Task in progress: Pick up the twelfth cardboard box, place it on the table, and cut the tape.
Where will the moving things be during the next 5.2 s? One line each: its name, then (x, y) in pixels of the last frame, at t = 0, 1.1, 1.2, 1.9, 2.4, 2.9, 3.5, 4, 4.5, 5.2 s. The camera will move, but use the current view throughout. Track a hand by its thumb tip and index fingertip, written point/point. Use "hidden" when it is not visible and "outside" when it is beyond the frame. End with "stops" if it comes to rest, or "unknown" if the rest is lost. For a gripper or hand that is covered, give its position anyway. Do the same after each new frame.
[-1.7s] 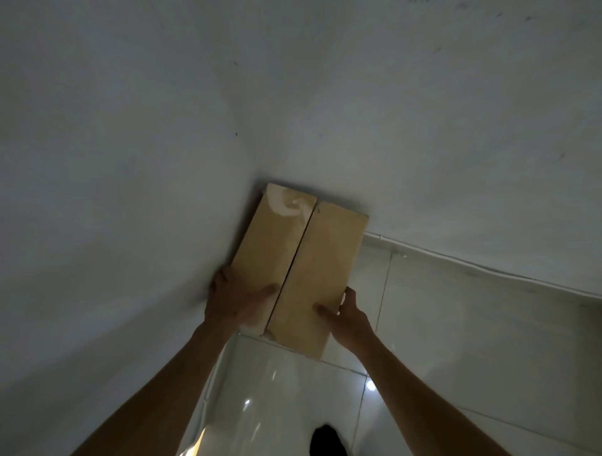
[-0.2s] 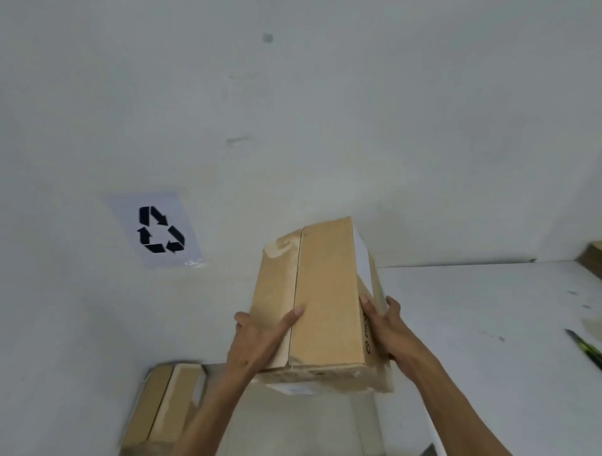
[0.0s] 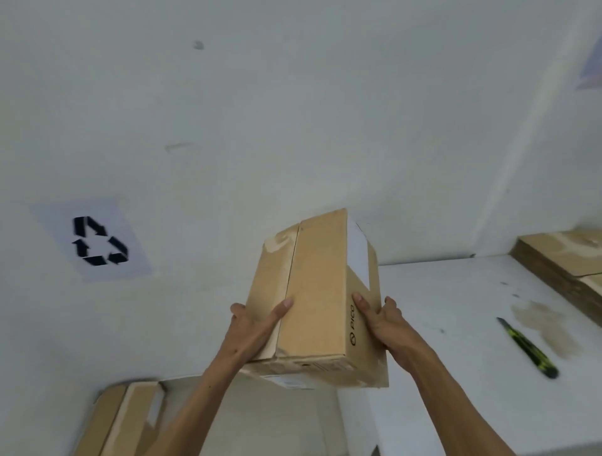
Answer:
brown cardboard box: (317, 301) (490, 295) (484, 301) (457, 312) (473, 308) (478, 302) (484, 307) stops
green and black utility knife: (529, 348) (529, 348) (529, 348) (529, 345) (531, 276) (508, 274) (451, 275) (472, 281) stops
left hand: (289, 297)/(251, 305) (447, 289)/(444, 314) (432, 294)/(440, 314) (442, 294)/(403, 298) (452, 294)/(420, 310) (459, 285)/(417, 265) (439, 284)/(423, 283) stops
right hand: (353, 292)/(372, 298) (504, 284)/(484, 273) (493, 295)/(473, 287) (525, 350)/(535, 344) (522, 290)/(527, 283) (491, 269)/(493, 273) (450, 272)/(448, 279) stops

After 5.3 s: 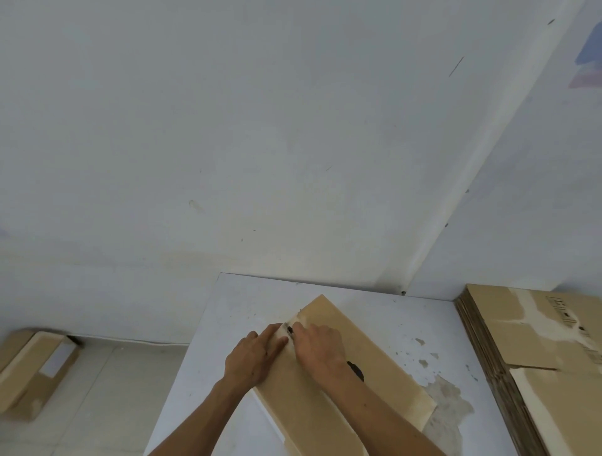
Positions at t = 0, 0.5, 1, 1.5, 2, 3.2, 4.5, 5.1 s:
brown cardboard box: (331, 386) (331, 388) (335, 394) (329, 399) (329, 401) (339, 380) stops
green and black utility knife: (325, 352) (326, 353) (358, 384) (391, 415) outside (458, 439) (457, 449) (464, 449)
left hand: (283, 334)/(281, 323) (282, 334)/(280, 324) (282, 333)/(278, 324) (322, 384)/(321, 361) (335, 395)/(327, 374) outside/(366, 378) (388, 454)/(369, 387) (387, 455)/(369, 390)
right hand: (303, 328)/(302, 325) (307, 336)/(312, 340) (327, 360)/(336, 368) (351, 388)/(360, 392) (388, 429)/(394, 435) (419, 421)/(421, 427) (410, 440)/(417, 436) (412, 436)/(425, 432)

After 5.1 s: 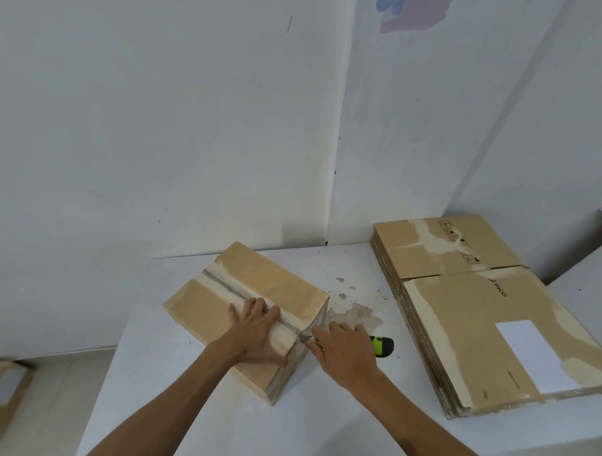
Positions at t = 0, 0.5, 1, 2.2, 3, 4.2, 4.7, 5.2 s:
brown cardboard box: (249, 317) (252, 327) (249, 323) (250, 320) (252, 325) (254, 328) (262, 331) (301, 302)
green and black utility knife: (352, 344) (355, 342) (343, 346) (341, 361) (352, 363) (378, 345) (325, 315) (291, 332)
left hand: (288, 363)/(277, 320) (288, 340)/(272, 337) (269, 343)/(274, 335) (282, 348)/(310, 284) (294, 324)/(293, 301) (299, 328)/(300, 316) (242, 309)/(199, 291) (247, 311)/(242, 317)
right hand: (312, 345)/(323, 340) (318, 328)/(331, 338) (309, 330)/(322, 317) (311, 351)/(317, 345) (313, 347)/(321, 331) (342, 322)/(351, 329) (299, 320)/(317, 309) (280, 307)/(277, 317)

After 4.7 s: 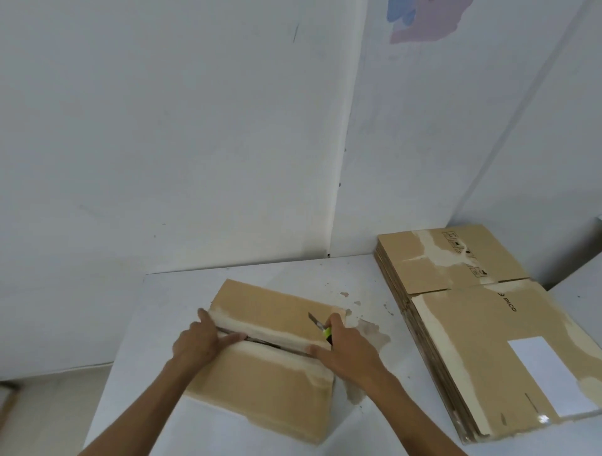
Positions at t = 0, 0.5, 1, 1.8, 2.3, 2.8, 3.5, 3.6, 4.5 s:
brown cardboard box: (268, 357) (309, 325) (308, 323) (307, 321) (308, 321) (308, 323) stops
green and black utility knife: (335, 339) (300, 359) (254, 347) (212, 365) (214, 358) (217, 348) (201, 358) (201, 363) (205, 366)
left hand: (245, 331)/(199, 312) (251, 336)/(246, 340) (271, 350)/(259, 345) (231, 368)/(233, 354) (231, 358)/(231, 344) (232, 346)/(227, 334) (211, 341)/(217, 361) (212, 338)/(223, 356) (218, 339)/(213, 366)
right hand: (307, 346)/(326, 332) (286, 331)/(284, 342) (262, 316)/(258, 334) (288, 331)/(284, 321) (295, 331)/(288, 323) (290, 330)/(284, 322) (272, 338)/(281, 330) (265, 345)/(279, 333) (261, 350)/(272, 326)

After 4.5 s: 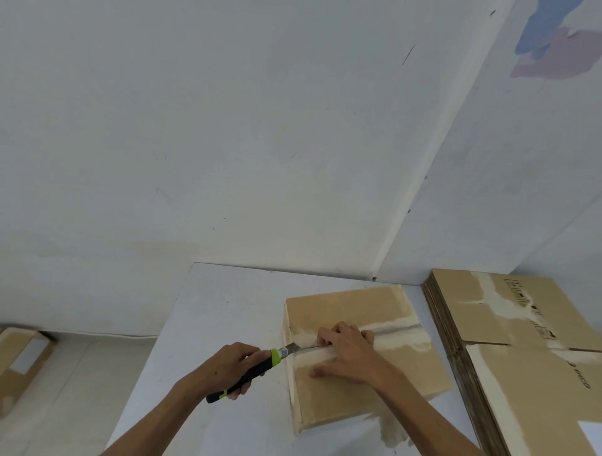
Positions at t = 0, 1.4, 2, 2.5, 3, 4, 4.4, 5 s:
green and black utility knife: (251, 372) (248, 360) (248, 388) (209, 385) (213, 388) (230, 401) stops
left hand: (268, 348)/(258, 374) (279, 350)/(261, 368) (282, 373)/(266, 395) (229, 389)/(221, 389) (220, 396)/(208, 390) (318, 322)/(307, 326) (347, 367)/(301, 303) (353, 364)/(314, 296)
right hand: (308, 370)/(320, 345) (319, 358)/(318, 353) (321, 359)/(320, 357) (318, 378)/(325, 353) (313, 370)/(325, 352) (307, 357)/(322, 352) (347, 363)/(366, 355) (372, 367)/(393, 342)

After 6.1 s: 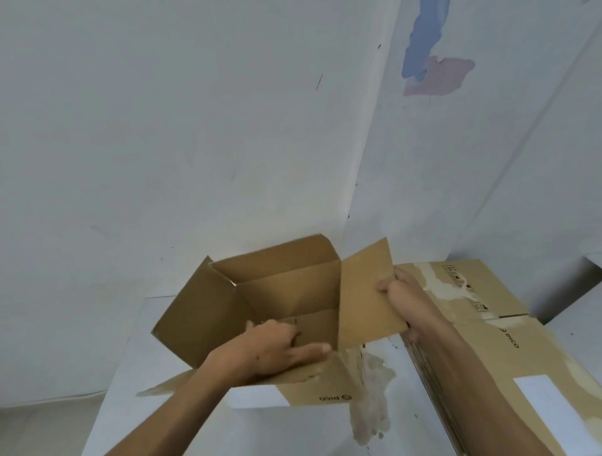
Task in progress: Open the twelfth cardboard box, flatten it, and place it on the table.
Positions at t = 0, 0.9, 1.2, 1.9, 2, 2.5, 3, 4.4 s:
brown cardboard box: (282, 324) (277, 310) (273, 310) (274, 310) (270, 309) (261, 305) (263, 307) (272, 273)
left hand: (332, 344)/(300, 358) (245, 283)/(240, 280) (245, 284)/(242, 286) (240, 287)/(169, 264) (252, 290)/(177, 250) (307, 301)/(304, 272) (312, 319)/(314, 287) (288, 206)/(269, 187)
right hand: (380, 283)/(372, 275) (309, 307)/(313, 328) (307, 309)/(303, 325) (337, 299)/(344, 283) (335, 299)/(344, 278) (352, 283)/(320, 298) (355, 250)/(319, 268) (337, 251)/(363, 229)

